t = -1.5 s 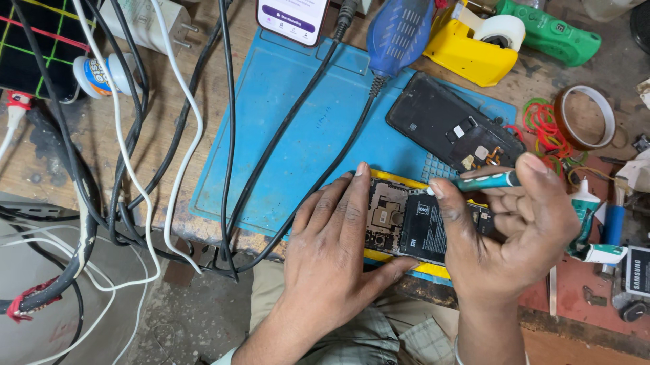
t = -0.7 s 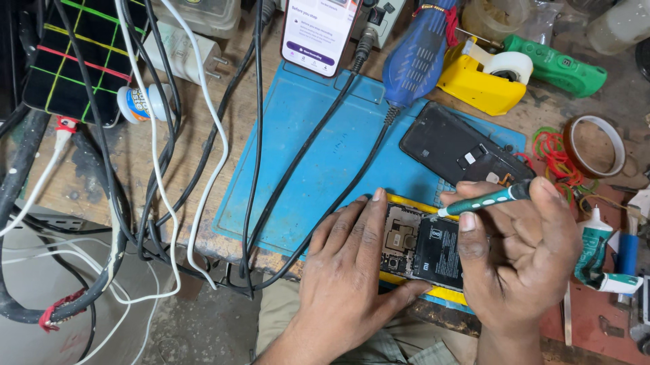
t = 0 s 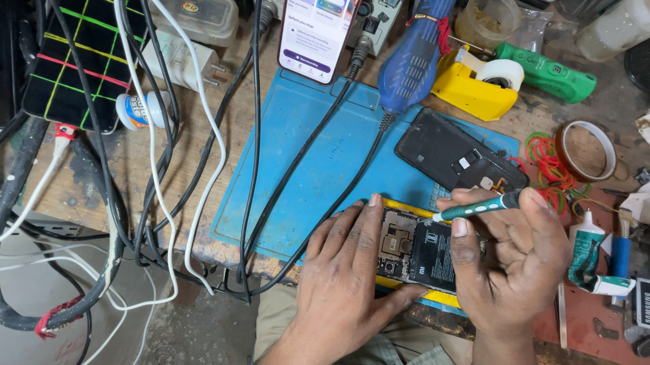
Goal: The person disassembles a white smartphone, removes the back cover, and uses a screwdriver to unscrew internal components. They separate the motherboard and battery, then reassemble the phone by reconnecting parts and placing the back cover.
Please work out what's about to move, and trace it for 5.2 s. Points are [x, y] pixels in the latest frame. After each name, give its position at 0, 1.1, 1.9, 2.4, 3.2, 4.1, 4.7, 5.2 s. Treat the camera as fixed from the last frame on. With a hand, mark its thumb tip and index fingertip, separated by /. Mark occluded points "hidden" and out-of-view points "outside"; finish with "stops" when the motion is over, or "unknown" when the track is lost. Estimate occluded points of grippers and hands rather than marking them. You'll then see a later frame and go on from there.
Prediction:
teal precision screwdriver: [475, 208] [470, 225] [471, 210] [471, 210] [474, 209] [480, 207] [489, 210] [539, 227]
left hand: [425, 296]/[370, 197] [417, 293]/[365, 196] [419, 294]/[364, 196] [417, 294]/[367, 196] [416, 294]/[376, 192] [392, 236]/[405, 185] [409, 239]/[413, 209] [410, 230]/[400, 225]
right hand: [460, 225]/[528, 196] [441, 228]/[511, 201] [455, 224]/[516, 200] [447, 220]/[525, 198] [450, 229]/[519, 202] [449, 219]/[539, 192] [457, 221]/[551, 204] [498, 235]/[619, 247]

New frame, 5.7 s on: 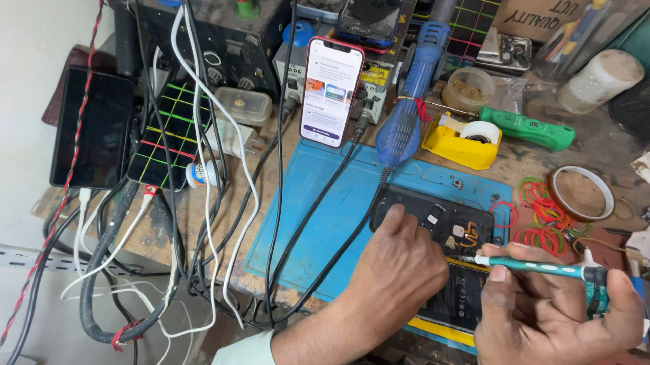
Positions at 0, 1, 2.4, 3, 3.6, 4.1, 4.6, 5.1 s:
teal precision screwdriver: [531, 267] [520, 267] [488, 260] [486, 257] [481, 248] [493, 252] [518, 261] [486, 277]
left hand: [418, 269]/[409, 268] [412, 280]/[402, 269] [434, 324]/[397, 231] [440, 335]/[402, 225] [440, 334]/[410, 227] [441, 334]/[412, 230] [423, 273]/[423, 258] [399, 287]/[394, 249]
right hand: [497, 279]/[596, 283] [483, 278]/[584, 280] [463, 273]/[549, 258] [463, 270]/[537, 251] [461, 265]/[529, 239] [484, 266]/[551, 243] [500, 270]/[598, 262] [468, 292]/[546, 265]

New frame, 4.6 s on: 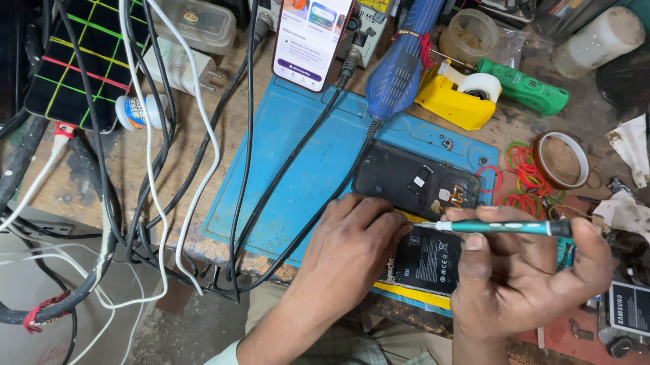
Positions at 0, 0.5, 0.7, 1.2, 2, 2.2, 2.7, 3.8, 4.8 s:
teal precision screwdriver: [496, 227] [463, 242] [461, 249] [462, 252] [432, 256] [419, 260] [408, 267] [442, 256] [524, 260]
left hand: [400, 237]/[401, 221] [376, 251]/[376, 213] [385, 295]/[354, 233] [391, 295]/[353, 213] [376, 296]/[339, 216] [368, 294]/[332, 217] [350, 288]/[317, 213] [374, 292]/[347, 221] [397, 246]/[398, 227]
right hand: [477, 235]/[574, 230] [443, 256]/[526, 232] [442, 261]/[523, 236] [445, 263]/[525, 245] [408, 272]/[475, 242] [398, 273]/[458, 253] [376, 273]/[433, 249] [418, 271]/[493, 246] [491, 259]/[611, 279]

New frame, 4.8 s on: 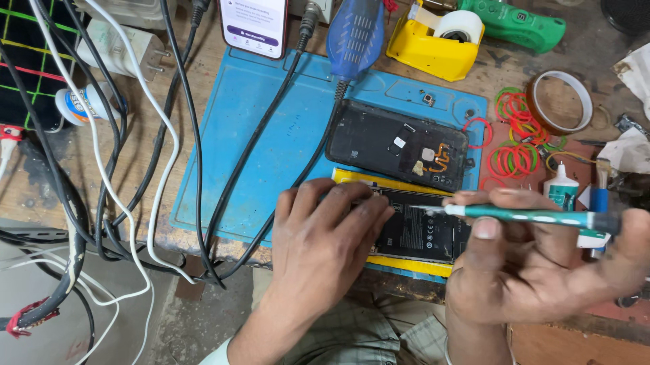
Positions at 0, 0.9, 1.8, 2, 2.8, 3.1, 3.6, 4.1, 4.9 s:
teal precision screwdriver: [521, 216] [457, 241] [431, 255] [427, 253] [433, 240] [442, 238] [435, 247] stops
left hand: [385, 215]/[383, 195] [383, 270]/[347, 198] [386, 264]/[350, 197] [385, 263]/[351, 196] [382, 261]/[353, 191] [387, 280]/[294, 166] [381, 262]/[290, 163] [374, 260]/[344, 220] [375, 259]/[346, 221]
right hand: [486, 219]/[616, 227] [434, 255]/[525, 232] [414, 273]/[458, 243] [406, 267]/[454, 236] [424, 259]/[482, 225] [431, 256]/[481, 221] [426, 268]/[477, 232] [423, 260]/[487, 225] [425, 267]/[485, 225]

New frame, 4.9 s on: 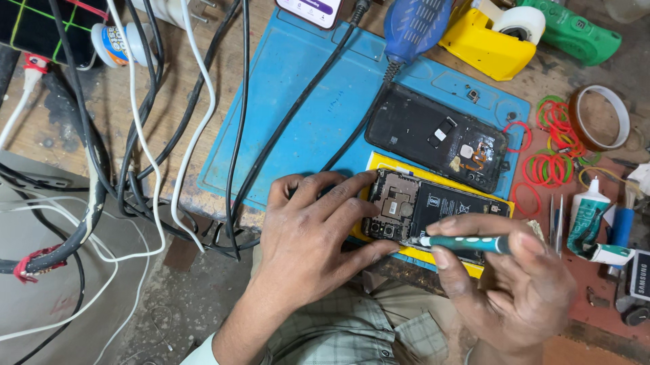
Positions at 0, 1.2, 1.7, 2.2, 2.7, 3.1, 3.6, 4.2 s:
teal precision screwdriver: [463, 243] [483, 240] [507, 249] [583, 256] [603, 349] [612, 322] [605, 324] outside
left hand: [392, 250]/[367, 209] [392, 250]/[367, 209] [401, 254]/[398, 238] [402, 151]/[413, 115] [372, 189]/[367, 151] [366, 192]/[361, 160] [361, 196]/[353, 166] [331, 195]/[323, 164]
right hand: [442, 263]/[526, 228] [455, 255]/[549, 221] [476, 255]/[594, 243] [580, 271]/[612, 247] [640, 307]/outside [623, 291]/[644, 278] [613, 287]/[644, 278] outside

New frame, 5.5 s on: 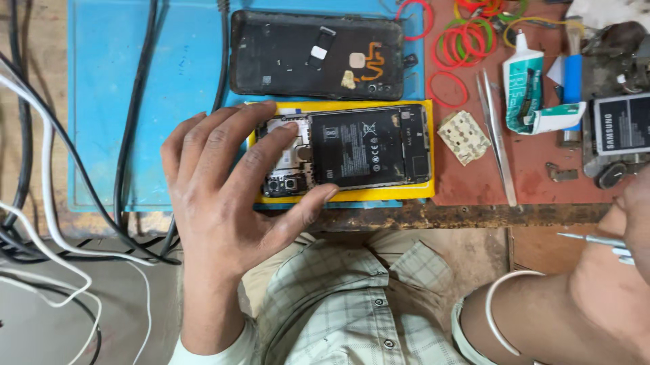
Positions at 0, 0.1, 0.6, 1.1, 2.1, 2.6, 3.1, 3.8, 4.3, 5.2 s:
teal precision screwdriver: [615, 243] [593, 227] [418, 171] [322, 163] [306, 181] [330, 154] [319, 112] [306, 111] [300, 199] [380, 192]
left hand: [334, 182]/[292, 126] [331, 182]/[287, 129] [327, 196]/[243, 160] [321, 199]/[275, 171] [318, 193]/[289, 161] [325, 191]/[293, 159] [316, 175]/[285, 140] [311, 170]/[277, 136] [304, 201]/[277, 172] [327, 208]/[296, 179]
right hand: [626, 194]/outside [604, 187]/outside [406, 173]/[497, 133] [332, 184]/[357, 127] [304, 204]/[318, 159] [335, 179]/[359, 127] [323, 138]/[359, 74] [316, 140]/[343, 81] [296, 218]/[290, 194] [329, 208]/[349, 175]

